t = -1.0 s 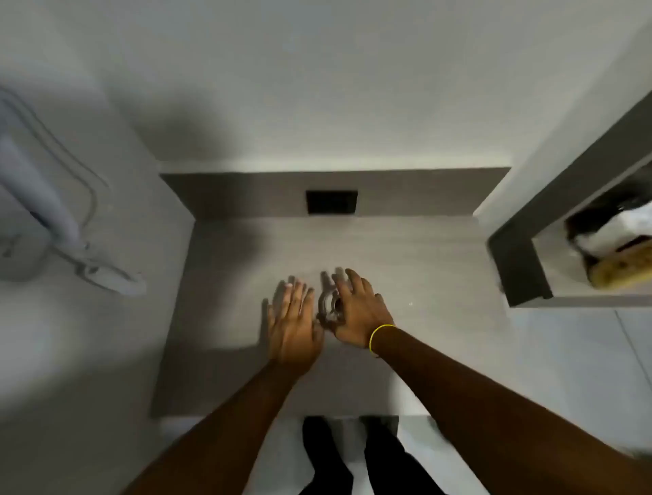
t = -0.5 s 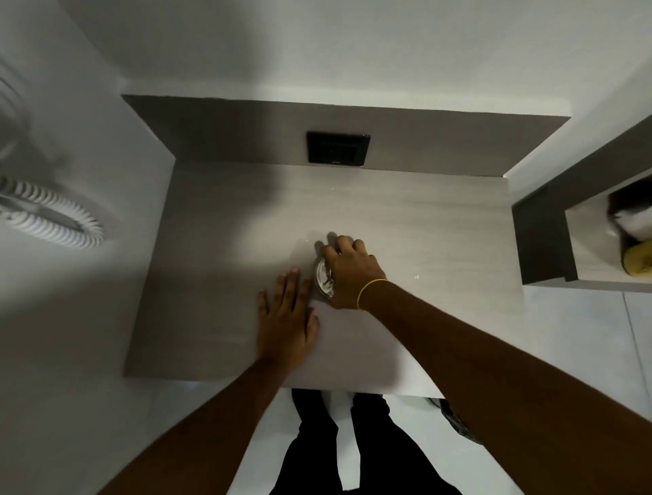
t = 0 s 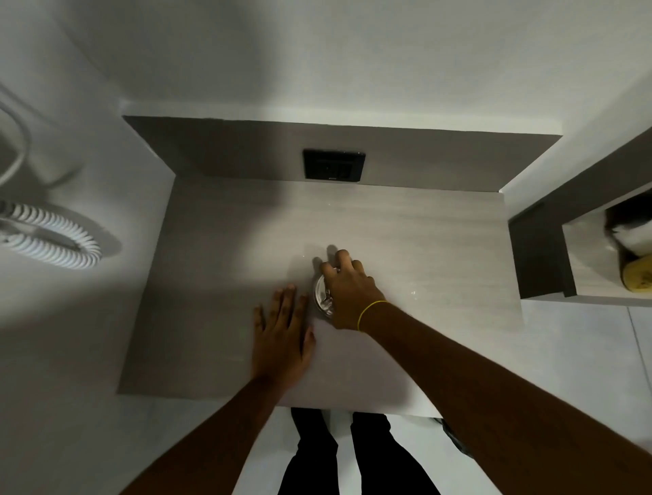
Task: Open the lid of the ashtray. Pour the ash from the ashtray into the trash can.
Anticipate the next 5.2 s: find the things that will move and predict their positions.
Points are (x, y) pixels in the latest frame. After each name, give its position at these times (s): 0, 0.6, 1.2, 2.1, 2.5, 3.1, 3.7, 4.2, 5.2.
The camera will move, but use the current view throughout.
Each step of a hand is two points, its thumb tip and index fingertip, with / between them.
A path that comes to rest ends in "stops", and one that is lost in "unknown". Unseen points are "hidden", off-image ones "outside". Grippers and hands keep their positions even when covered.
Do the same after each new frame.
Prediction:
round metal ashtray lid with a hole: (329, 293) (332, 294) (389, 290) (401, 293) stops
round metal ashtray bowl: hidden hidden (341, 292) (417, 297) (570, 404) (559, 433) (510, 417) (501, 412) (499, 410)
left hand: (309, 328)/(299, 296) (309, 328)/(300, 295) (306, 326)/(298, 295) (418, 409)/(440, 384) (504, 423)/(531, 403) (521, 420)/(521, 404) stops
right hand: (332, 321)/(325, 266) (338, 323)/(326, 264) (383, 313)/(396, 267) (442, 303)/(447, 291) (590, 433)/(601, 419) (555, 450)/(580, 423) (511, 433)/(508, 398) (503, 426)/(501, 401) (503, 425)/(493, 400)

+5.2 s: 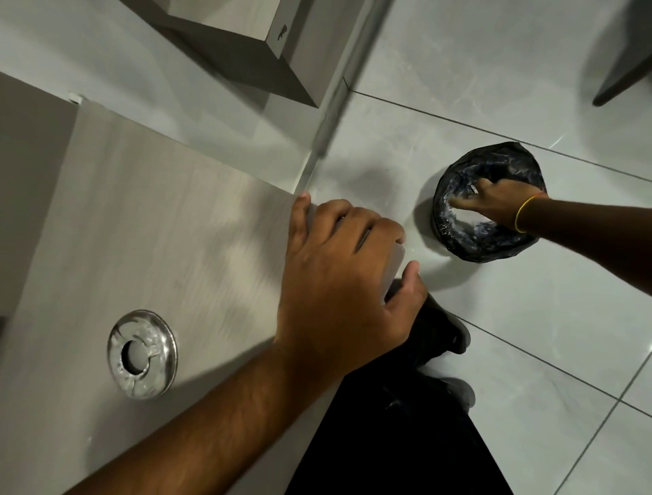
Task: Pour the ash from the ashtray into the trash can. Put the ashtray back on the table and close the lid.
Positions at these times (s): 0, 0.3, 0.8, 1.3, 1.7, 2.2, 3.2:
round metal ashtray lid with a hole: (143, 354) (143, 354) (143, 354) (143, 354) (143, 354) (143, 354) (61, 449)
round metal ashtray bowl: (471, 196) (496, 193) (445, 161) (75, 390) (74, 444) (95, 429) outside
left hand: (404, 266)/(385, 244) (400, 265)/(387, 240) (403, 277)/(374, 194) (126, 482)/(91, 448) outside stops
right hand: (489, 204)/(455, 197) (505, 201)/(493, 164) (473, 142)/(444, 128) (67, 355)/(28, 314) (80, 412)/(53, 413) (96, 403)/(87, 383) outside/(18, 441)

